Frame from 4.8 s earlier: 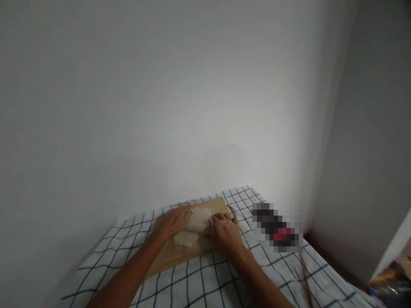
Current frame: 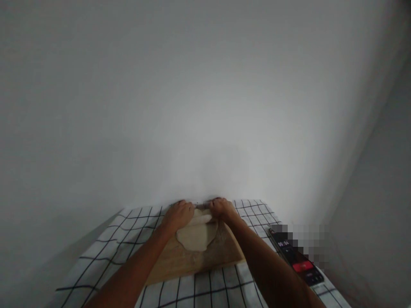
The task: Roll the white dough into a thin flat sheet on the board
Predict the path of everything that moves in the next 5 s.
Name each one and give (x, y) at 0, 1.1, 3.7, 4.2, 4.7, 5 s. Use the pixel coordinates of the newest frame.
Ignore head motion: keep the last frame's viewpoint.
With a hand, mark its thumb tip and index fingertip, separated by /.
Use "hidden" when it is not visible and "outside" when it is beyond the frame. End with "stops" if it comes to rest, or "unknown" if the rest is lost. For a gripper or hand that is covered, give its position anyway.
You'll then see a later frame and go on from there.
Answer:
wooden rolling pin: (201, 219) (203, 258) (203, 209) (206, 217) (206, 230) (207, 244)
white dough sheet: (198, 232) (202, 235) (200, 227) (202, 233) (203, 235) (204, 226)
left hand: (190, 210)/(191, 212) (189, 254)/(195, 236) (208, 196)/(193, 196) unknown

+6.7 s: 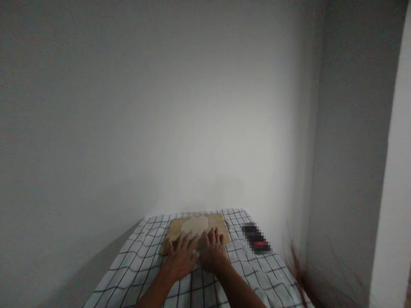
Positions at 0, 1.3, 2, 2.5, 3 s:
wooden rolling pin: (195, 245) (199, 227) (199, 222) (199, 221) (198, 229)
right hand: (198, 252)/(205, 232) (202, 222)/(204, 219) unknown

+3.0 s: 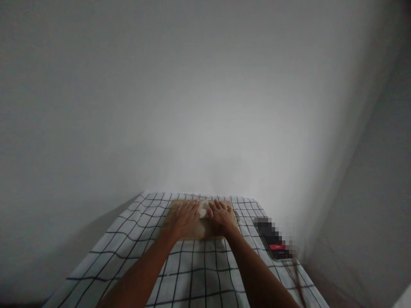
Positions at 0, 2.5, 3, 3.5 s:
wooden rolling pin: (202, 215) (204, 207) stops
white dough sheet: (202, 211) (199, 219) (198, 219) (201, 217)
left hand: (197, 214)/(201, 204) (200, 200)/(201, 200) (201, 196)/(200, 199) (198, 199)/(200, 193)
right hand: (209, 210)/(210, 204) (212, 196)/(213, 200) (212, 194)/(213, 197) (206, 205)/(212, 200)

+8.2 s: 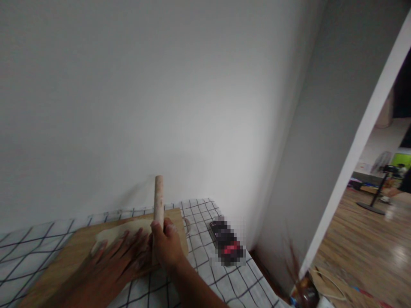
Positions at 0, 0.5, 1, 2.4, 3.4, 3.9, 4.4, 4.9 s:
wooden rolling pin: (159, 214) (160, 213) (162, 212) (123, 257) (131, 255) (129, 254) (140, 243) (140, 243)
white dough sheet: hidden hidden (125, 240) (124, 247) (131, 244) stops

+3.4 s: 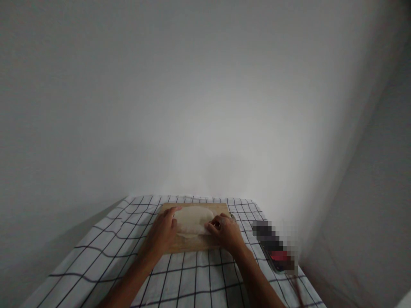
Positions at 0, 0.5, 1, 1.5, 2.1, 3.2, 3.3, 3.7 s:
left hand: (171, 219)/(179, 209) (181, 222)/(188, 212) (189, 213)/(192, 207) (190, 214)/(193, 209) (183, 240)/(189, 223) (194, 210)/(197, 204) (193, 211)/(196, 204) (186, 223)/(190, 213)
right hand: (206, 224)/(210, 228) (205, 225)/(209, 226) (211, 217)/(212, 222) (211, 217)/(212, 222) (211, 219)/(212, 225) (212, 216)/(212, 221) (211, 217)/(211, 222) (210, 220)/(210, 225)

